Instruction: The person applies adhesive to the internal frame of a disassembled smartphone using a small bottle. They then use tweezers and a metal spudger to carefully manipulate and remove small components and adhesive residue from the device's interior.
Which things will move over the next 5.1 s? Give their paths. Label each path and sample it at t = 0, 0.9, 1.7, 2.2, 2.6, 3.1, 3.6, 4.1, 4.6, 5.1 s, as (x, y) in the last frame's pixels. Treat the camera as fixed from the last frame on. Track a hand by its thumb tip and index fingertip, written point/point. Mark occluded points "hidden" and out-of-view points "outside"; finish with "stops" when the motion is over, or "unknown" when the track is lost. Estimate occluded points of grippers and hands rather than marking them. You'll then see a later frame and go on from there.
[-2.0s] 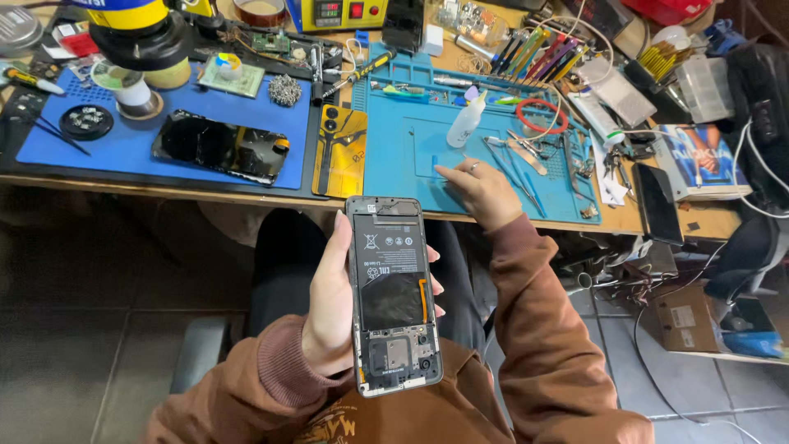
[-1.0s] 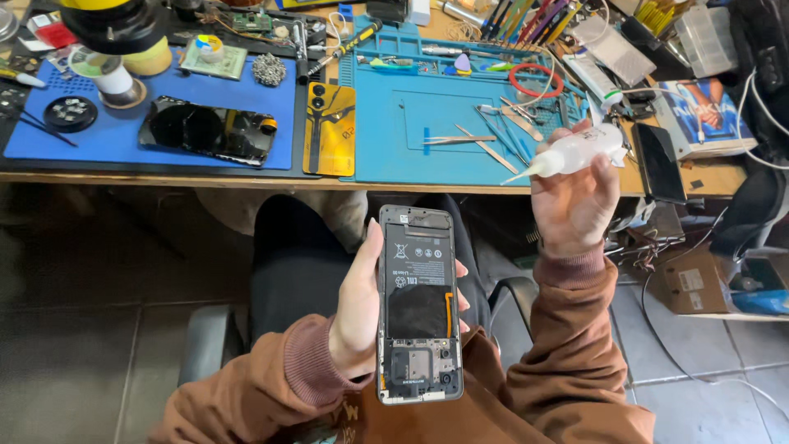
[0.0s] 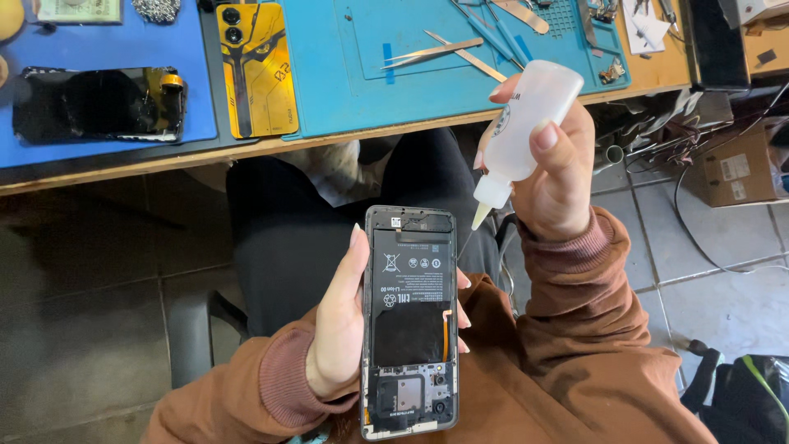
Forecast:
opened smartphone with exposed battery: (411, 322) (407, 323) (379, 306) (386, 300) (391, 299) (369, 304) (362, 303) (354, 292) (346, 296) (358, 308)
small needle-tip squeeze bottle: (526, 130) (535, 104) (543, 64) (439, 200) (424, 206) (442, 198) (475, 201) (402, 60) (337, 1) (313, 52)
left hand: (357, 237)/(469, 294) (355, 237)/(464, 295) (310, 221)/(435, 272) (312, 220)/(437, 261) (324, 218)/(440, 261) (289, 218)/(420, 261) (281, 218)/(408, 247) (266, 212)/(402, 244) (257, 212)/(395, 246) (266, 222)/(410, 259)
right hand: (541, 137)/(504, 113) (566, 92)/(508, 84) (578, 92)/(578, 40) (504, 197)/(514, 153) (494, 200)/(507, 155) (507, 189)/(520, 144) (537, 180)/(548, 134) (434, 87)/(441, 38) (374, 55)/outside (428, 75)/(426, 64)

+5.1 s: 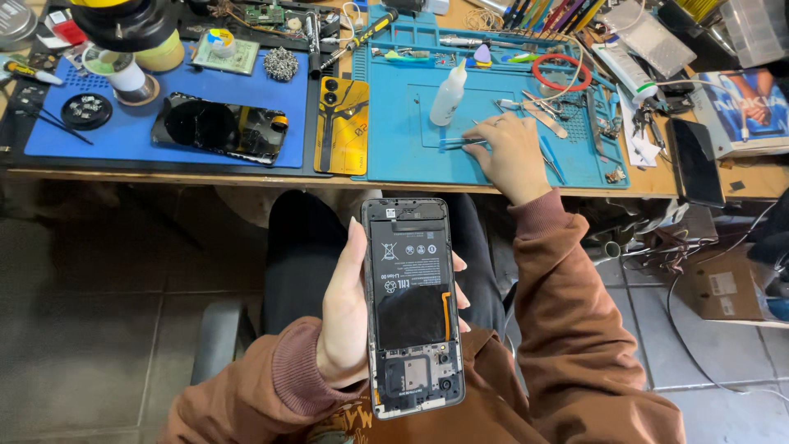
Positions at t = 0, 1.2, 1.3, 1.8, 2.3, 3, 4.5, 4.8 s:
opened smartphone with exposed battery: (413, 307) (356, 400) (356, 399) (374, 405) (380, 417) (378, 412) (385, 403) (387, 437)
silver metal tweezers: (475, 142) (488, 300) (502, 309) (427, 283) (508, 257) (474, 300) (435, 272) (440, 277)
left hand: (356, 229)/(459, 275) (313, 320)/(419, 383) (312, 317)/(434, 357) (344, 322)/(437, 331) (340, 344)/(412, 312) (341, 346)/(399, 324) (355, 348)/(413, 336) (364, 367)/outside
right hand: (468, 154)/(467, 145) (509, 308)/(518, 283) (503, 332)/(513, 294) (432, 394)/(421, 282) (518, 270)/(510, 257) (454, 363)/(476, 343) (435, 329)/(431, 308) (431, 329)/(431, 314)

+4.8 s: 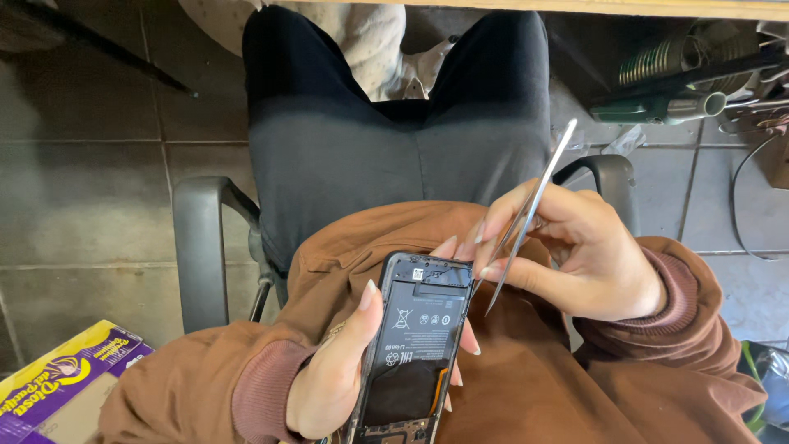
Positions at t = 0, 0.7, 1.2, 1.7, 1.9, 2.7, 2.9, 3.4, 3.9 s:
silver metal tweezers: (526, 215) (528, 225) (546, 229) (544, 235) (549, 237) (553, 245) stops
left hand: (383, 286)/(272, 376) (374, 299)/(249, 349) (373, 308)/(249, 351) (372, 306)/(237, 358) (368, 308)/(234, 357) (366, 319)/(245, 358) (370, 318)/(238, 356) (377, 313)/(241, 361) (383, 330)/(333, 355)
right hand: (487, 275)/(488, 252) (489, 282)/(505, 266) (503, 282)/(523, 266) (499, 289)/(522, 272) (505, 291)/(527, 272) (505, 295)/(536, 278) (505, 296)/(532, 279) stops

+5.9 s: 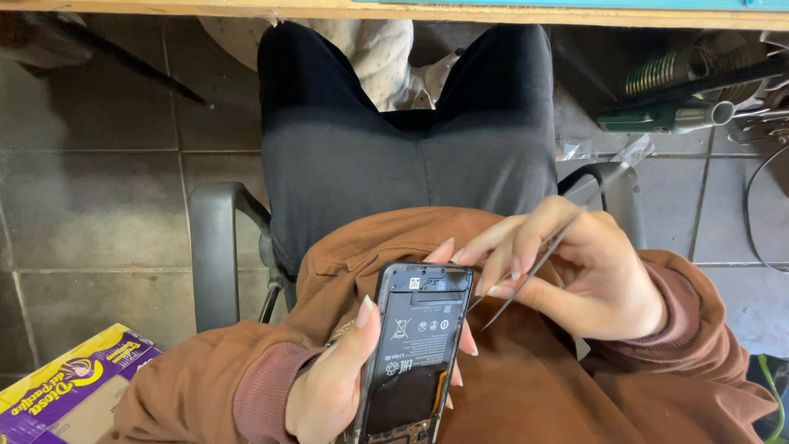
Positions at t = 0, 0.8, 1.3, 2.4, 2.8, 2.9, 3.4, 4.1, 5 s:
opened smartphone with exposed battery: hidden hidden (413, 372) (397, 375) (395, 375) (396, 376) (398, 380) (399, 377) (401, 374)
silver metal tweezers: (545, 249) (555, 253) (535, 242) (578, 299) (574, 331) (567, 331) (561, 325) (528, 311) (505, 313)
right hand: (505, 288)/(525, 279) (494, 294)/(519, 288) (492, 291)/(515, 278) (543, 328)/(575, 308) (547, 351)/(561, 333) (550, 351)/(556, 334) (545, 326)/(545, 320) (551, 311)/(529, 317) (534, 311)/(520, 319)

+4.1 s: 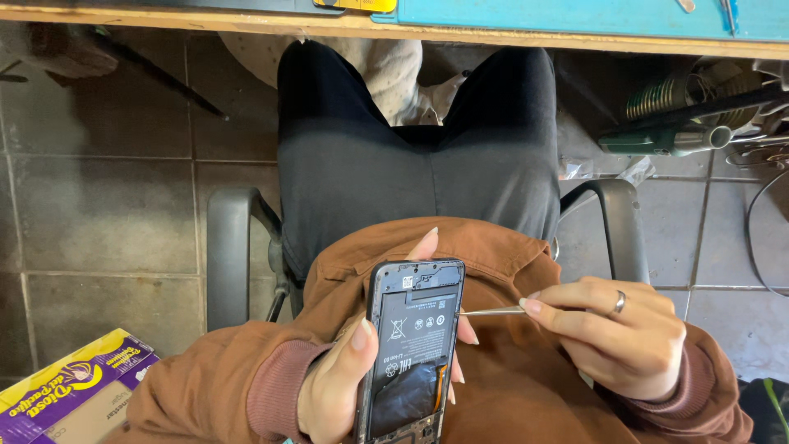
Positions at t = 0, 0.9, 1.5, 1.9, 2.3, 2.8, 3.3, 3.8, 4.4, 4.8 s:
silver metal tweezers: (530, 310) (509, 311) (505, 314) (504, 312) (501, 312) (502, 314) (509, 323) stops
left hand: (370, 329)/(428, 250) (375, 328)/(432, 249) (381, 328)/(435, 252) (382, 327)/(437, 253) (381, 326)/(437, 251) (377, 329)/(438, 251) (374, 330)/(442, 256) stops
right hand: (552, 309)/(531, 315) (536, 310)/(523, 317) (521, 315)/(517, 318) (516, 309)/(517, 313) (515, 314)/(511, 313) (525, 307)/(515, 317) (546, 322)/(523, 330) (546, 314)/(519, 321) (552, 323)/(519, 327) (551, 319)/(524, 322)

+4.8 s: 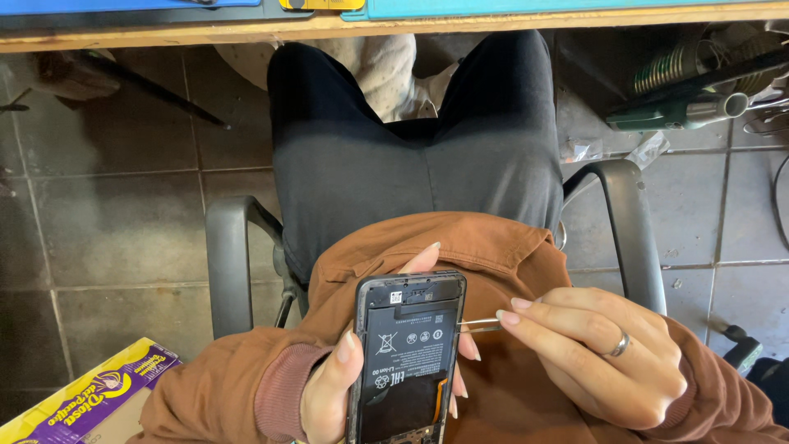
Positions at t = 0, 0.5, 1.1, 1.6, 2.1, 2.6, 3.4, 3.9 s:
right hand: (539, 315)/(511, 320) (533, 323)/(508, 323) (524, 309)/(508, 323) (521, 319)/(506, 323) (549, 332)/(517, 323) (543, 331)/(508, 323) (512, 315)/(507, 321) (525, 320)/(504, 313)

